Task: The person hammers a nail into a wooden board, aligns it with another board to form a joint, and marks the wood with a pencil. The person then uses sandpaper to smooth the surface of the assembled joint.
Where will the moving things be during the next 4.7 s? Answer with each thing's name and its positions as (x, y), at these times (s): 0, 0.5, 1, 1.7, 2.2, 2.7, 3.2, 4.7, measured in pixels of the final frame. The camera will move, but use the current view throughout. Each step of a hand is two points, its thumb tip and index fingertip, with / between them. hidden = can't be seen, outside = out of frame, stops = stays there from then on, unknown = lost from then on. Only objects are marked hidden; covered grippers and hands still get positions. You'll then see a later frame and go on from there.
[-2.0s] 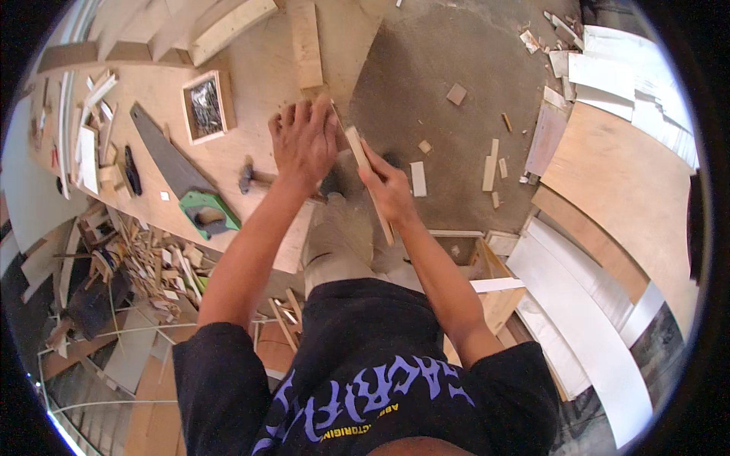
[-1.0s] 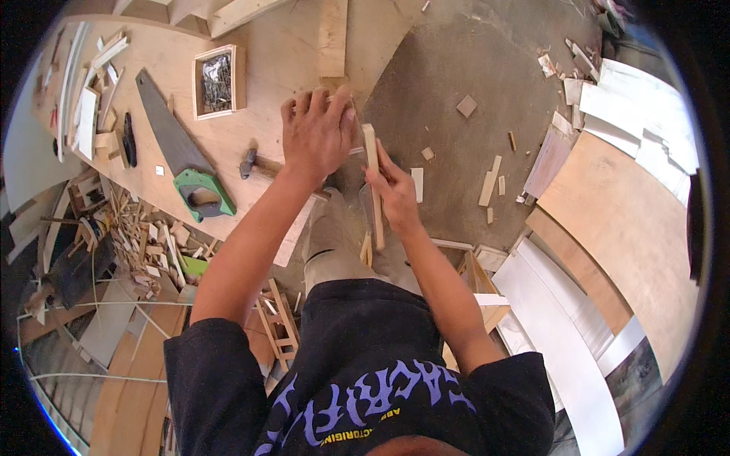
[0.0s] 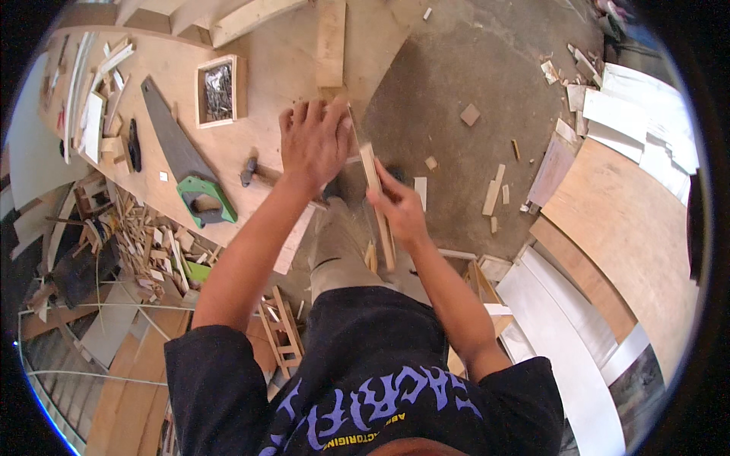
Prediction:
long sanding block with reddish sandpaper: (379, 205) (374, 206) (376, 204) (373, 221) (380, 199) (381, 205) (378, 199) (374, 200)
right hand: (368, 191)/(374, 160) (365, 191)/(373, 160) (365, 190)/(369, 162) (374, 198)/(371, 179) (377, 157)/(372, 139) (375, 152)/(373, 141) (372, 151)/(373, 142) (367, 152)/(368, 137)

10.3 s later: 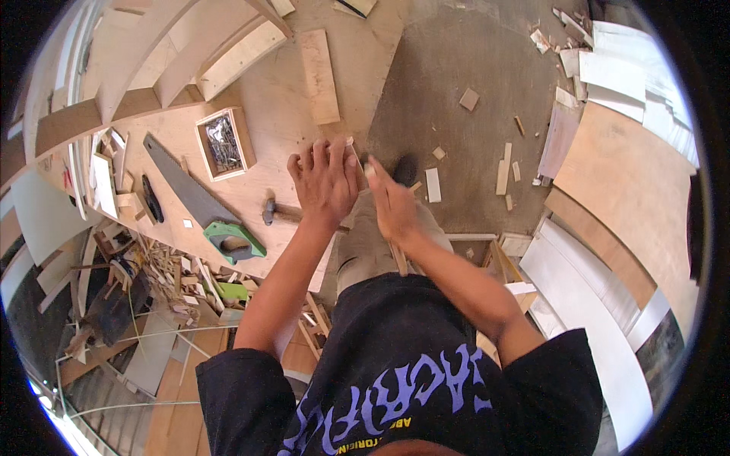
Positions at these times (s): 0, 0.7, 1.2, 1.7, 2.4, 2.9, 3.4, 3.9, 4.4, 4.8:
small wooden joint assembly: (341, 169) (342, 168) (343, 169) (344, 169) (344, 171) (350, 179) (559, 182) (662, 102) hidden hidden
long sanding block with reddish sandpaper: (386, 219) (385, 215) (392, 214) (407, 208) (402, 215) (454, 196) (616, 169) (659, 124) hidden hidden
left hand: (350, 157)/(341, 139) (351, 157)/(342, 139) (350, 157)/(343, 138) (348, 157)/(336, 140) (353, 161)/(333, 140) (360, 207)/(331, 142) (542, 189)/(591, 133) unknown
right hand: (371, 175)/(373, 156) (372, 177)/(372, 158) (382, 168)/(380, 160) (419, 162)/(389, 169) (396, 198)/(391, 169) (467, 162)/(458, 127) (653, 171)/(601, 74) unknown

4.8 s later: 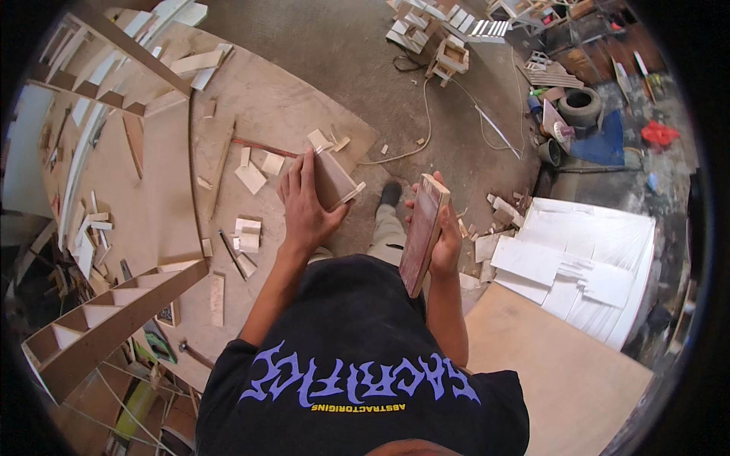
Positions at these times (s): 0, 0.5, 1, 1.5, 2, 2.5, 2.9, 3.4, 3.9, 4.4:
small wooden joint assembly: (331, 177) (355, 130) stops
long sanding block with reddish sandpaper: (423, 233) (432, 138) (406, 144) (394, 142) (390, 137) (385, 134) (389, 138) stops
left hand: (345, 203)/(309, 148) (367, 148)/(339, 112) (351, 129)/(334, 122) (354, 126)/(341, 124) stops
right hand: (448, 202)/(436, 174) (420, 109)/(408, 105) (382, 127)/(372, 124) (371, 127)/(364, 126) (366, 121)/(359, 121) (358, 117)/(355, 117) stops

